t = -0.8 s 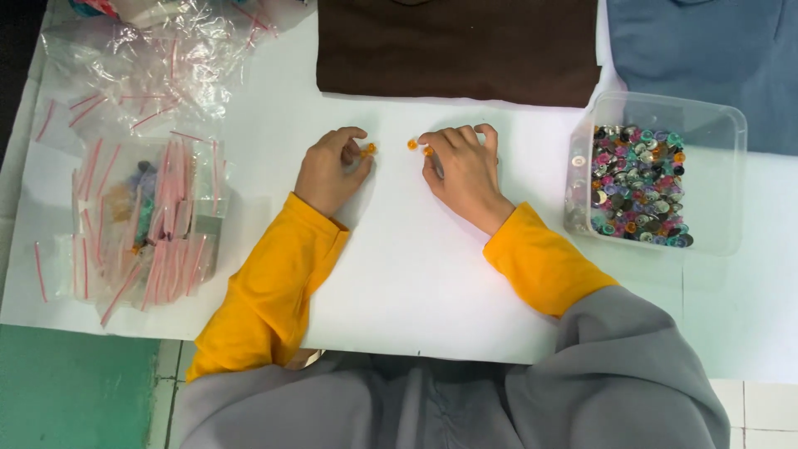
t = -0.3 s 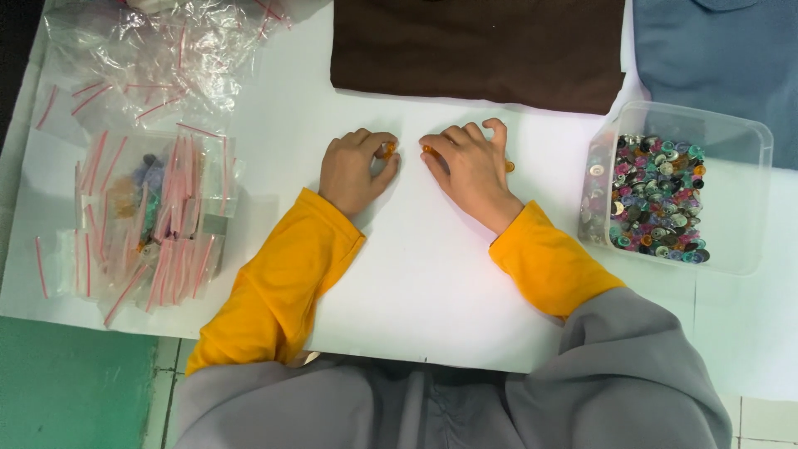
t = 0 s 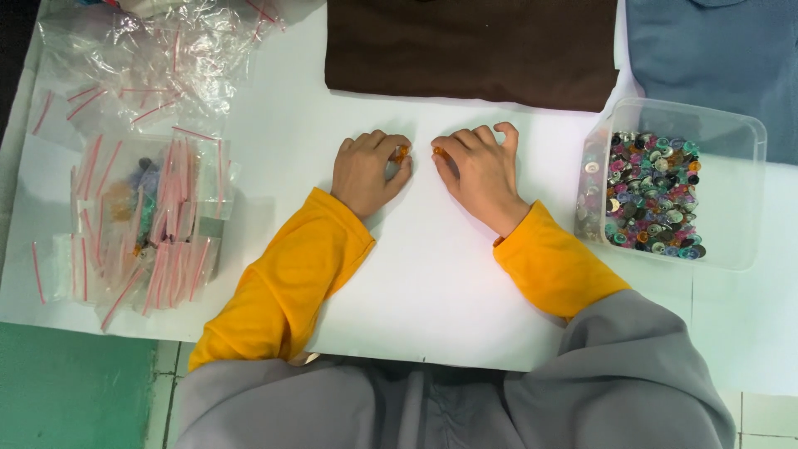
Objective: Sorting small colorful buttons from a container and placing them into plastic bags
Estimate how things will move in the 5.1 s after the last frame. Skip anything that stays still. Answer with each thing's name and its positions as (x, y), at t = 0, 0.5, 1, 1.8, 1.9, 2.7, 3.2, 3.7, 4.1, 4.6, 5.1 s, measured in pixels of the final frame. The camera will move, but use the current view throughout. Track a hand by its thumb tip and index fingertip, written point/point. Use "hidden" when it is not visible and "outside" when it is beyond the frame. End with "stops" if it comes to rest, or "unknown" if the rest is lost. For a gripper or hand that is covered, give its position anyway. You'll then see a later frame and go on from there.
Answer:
small teal button: hidden hidden hidden hidden hidden hidden hidden hidden hidden (678, 162) (512, 152)
left hand: (407, 160)/(406, 145) (412, 166)/(404, 142) (482, 190)/(479, 155) (608, 177)/(618, 179) (611, 170)/(615, 175) (618, 193)/(651, 159) (603, 176)/(607, 182) (620, 162)/(618, 165) (632, 172)/(644, 163) (671, 176)/(690, 161) (508, 163)/(523, 143)
right hand: (436, 153)/(437, 146) (437, 158)/(439, 144) (498, 183)/(500, 162) (623, 224)/(643, 185) (626, 222)/(643, 184) (698, 182)/(690, 166) (724, 172)/(713, 158) (661, 207)/(656, 202) (648, 211)/(647, 206) (671, 178)/(685, 167) (569, 188)/(577, 189)

